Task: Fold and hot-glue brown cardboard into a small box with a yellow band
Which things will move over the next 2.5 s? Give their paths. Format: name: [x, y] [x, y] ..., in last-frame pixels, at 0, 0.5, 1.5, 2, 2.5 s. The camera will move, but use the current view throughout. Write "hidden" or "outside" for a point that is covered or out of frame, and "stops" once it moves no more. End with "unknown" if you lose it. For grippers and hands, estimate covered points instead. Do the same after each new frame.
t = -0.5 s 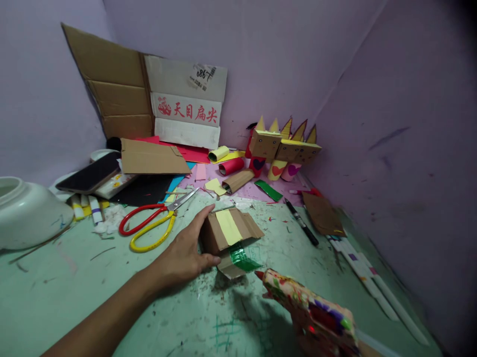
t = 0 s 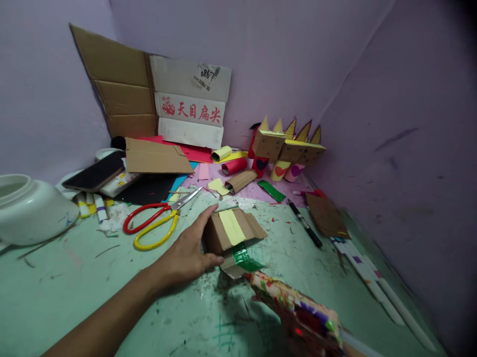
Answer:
colorful patterned hot glue gun: hidden [336, 248] [274, 203] stops

